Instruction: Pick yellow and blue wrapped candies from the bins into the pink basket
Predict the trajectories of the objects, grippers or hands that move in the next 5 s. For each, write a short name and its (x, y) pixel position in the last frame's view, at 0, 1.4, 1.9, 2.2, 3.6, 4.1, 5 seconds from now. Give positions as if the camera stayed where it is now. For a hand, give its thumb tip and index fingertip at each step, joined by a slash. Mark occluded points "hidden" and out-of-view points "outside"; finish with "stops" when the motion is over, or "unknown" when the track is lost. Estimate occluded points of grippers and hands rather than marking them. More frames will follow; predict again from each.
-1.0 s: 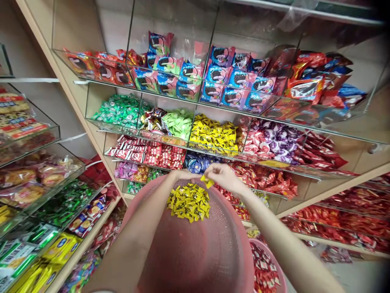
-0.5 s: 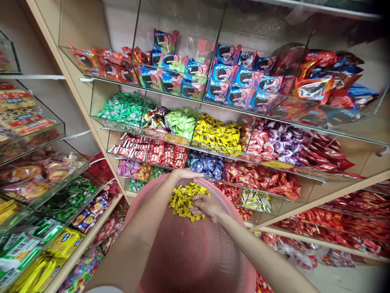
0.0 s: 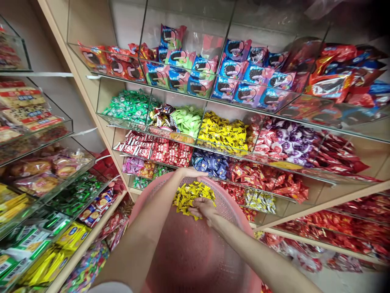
pink plastic basket: (192, 243) (191, 226) (192, 226) (192, 227) (193, 236) (193, 238) (189, 207)
yellow wrapped candy: hidden hidden (233, 139) (203, 177) hidden hidden hidden
right hand: (192, 202)/(196, 200) (238, 140)/(230, 135) (230, 142)/(228, 137) (205, 179)/(204, 179) unknown

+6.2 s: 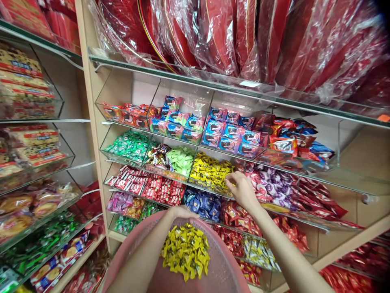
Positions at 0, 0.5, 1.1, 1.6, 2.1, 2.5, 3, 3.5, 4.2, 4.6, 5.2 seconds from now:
pink plastic basket: (179, 260) (179, 278) (180, 283) (182, 292) (180, 288) (182, 283) (182, 278) (179, 288) (177, 290) (178, 289) (180, 283)
yellow wrapped candy: (229, 179) (197, 224) (197, 227) hidden hidden hidden hidden hidden hidden hidden hidden
yellow wrapped candy: hidden hidden hidden hidden hidden hidden (229, 183) (202, 227) (196, 226) (197, 231) hidden
left hand: (201, 217)/(192, 224) (187, 225)/(190, 225) (193, 229)/(191, 226) (191, 224)/(193, 225) (189, 223)/(192, 224) (188, 223)/(193, 224) (190, 222)/(193, 223) (195, 217)/(193, 223) (191, 228)/(189, 225) (192, 228)/(189, 225) (196, 222)/(188, 224)
right hand: (226, 179)/(226, 182) (200, 227)/(202, 230) (200, 228)/(201, 232) (179, 238)/(183, 242) (194, 219)/(198, 230) (216, 177)/(217, 177) (224, 183)/(223, 184) (201, 228)/(203, 232) (198, 227)/(199, 228) (200, 228)/(200, 231) (195, 229)/(195, 232)

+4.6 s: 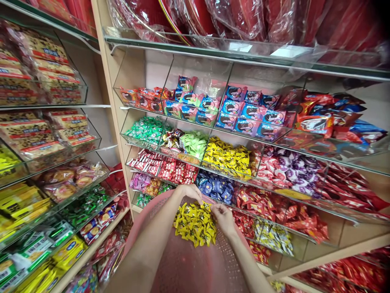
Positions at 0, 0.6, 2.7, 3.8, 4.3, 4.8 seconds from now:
pink plastic basket: (191, 251) (192, 247) (190, 244) (192, 238) (192, 250) (192, 252)
left hand: (204, 205)/(201, 203) (208, 200)/(200, 202) (207, 183)/(205, 200) (211, 184)/(205, 199) (208, 197)/(204, 201) (205, 203)/(203, 201)

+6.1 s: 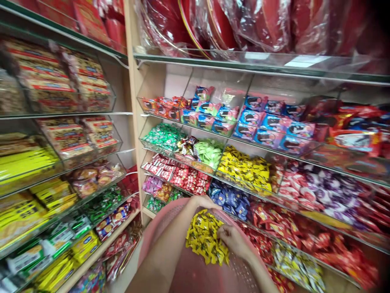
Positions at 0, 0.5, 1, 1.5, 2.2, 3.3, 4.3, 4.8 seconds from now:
pink plastic basket: (201, 256) (191, 242) (200, 248) (200, 249) (201, 264) (202, 267) (200, 271) (201, 262)
yellow wrapped candy: hidden hidden hidden (248, 161) (224, 191) (219, 211) hidden hidden
right hand: (219, 233)/(220, 237) (214, 231)/(224, 243) (227, 211)/(233, 224) (249, 168)/(244, 161) (230, 196)/(228, 196) (220, 217)/(221, 222) (218, 231)/(223, 238) (216, 224)/(225, 233)

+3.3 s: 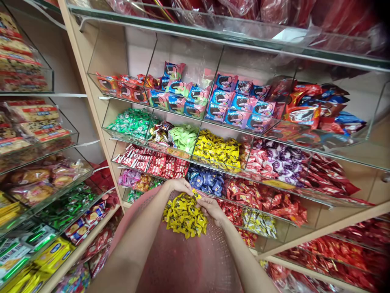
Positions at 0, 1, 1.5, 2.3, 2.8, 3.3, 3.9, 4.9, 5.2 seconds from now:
pink plastic basket: (182, 247) (180, 251) (181, 244) (177, 242) (179, 246) (180, 249) (180, 248) (182, 263) (181, 260)
left hand: (193, 197)/(191, 196) (199, 193)/(192, 198) (198, 192)/(192, 197) (197, 191)/(191, 197) (197, 193)/(191, 197) (196, 192)/(193, 196) (193, 198)/(192, 196) (200, 190)/(194, 197) (200, 189)/(194, 197)
right hand: (197, 200)/(198, 204) (196, 213)/(200, 217) (194, 207)/(202, 213) (232, 157)/(236, 157) (221, 159)/(224, 165) (196, 201)/(199, 204) (196, 202)/(198, 206) (190, 205)/(193, 210) (192, 204)/(194, 208)

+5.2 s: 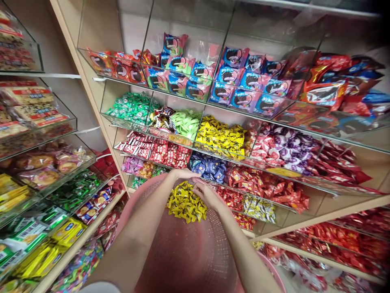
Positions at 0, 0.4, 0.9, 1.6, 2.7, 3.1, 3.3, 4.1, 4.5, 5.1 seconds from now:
pink plastic basket: (183, 239) (181, 231) (181, 222) (177, 222) (181, 239) (182, 241) (181, 242) (185, 239) (181, 225) (181, 217)
left hand: (202, 176)/(195, 183) (201, 176)/(194, 182) (202, 177)/(193, 181) (200, 176)/(193, 181) (195, 184)/(194, 183) (195, 183)/(194, 183) (195, 183)/(194, 183) (201, 177)/(194, 184) stops
right hand: (193, 190)/(195, 193) (195, 184)/(198, 190) (206, 176)/(207, 185) (240, 141)/(239, 144) (198, 190)/(200, 192) (199, 188)/(200, 193) (199, 188)/(201, 192) (187, 202)/(187, 207) (188, 203)/(186, 203) (190, 191)/(188, 189)

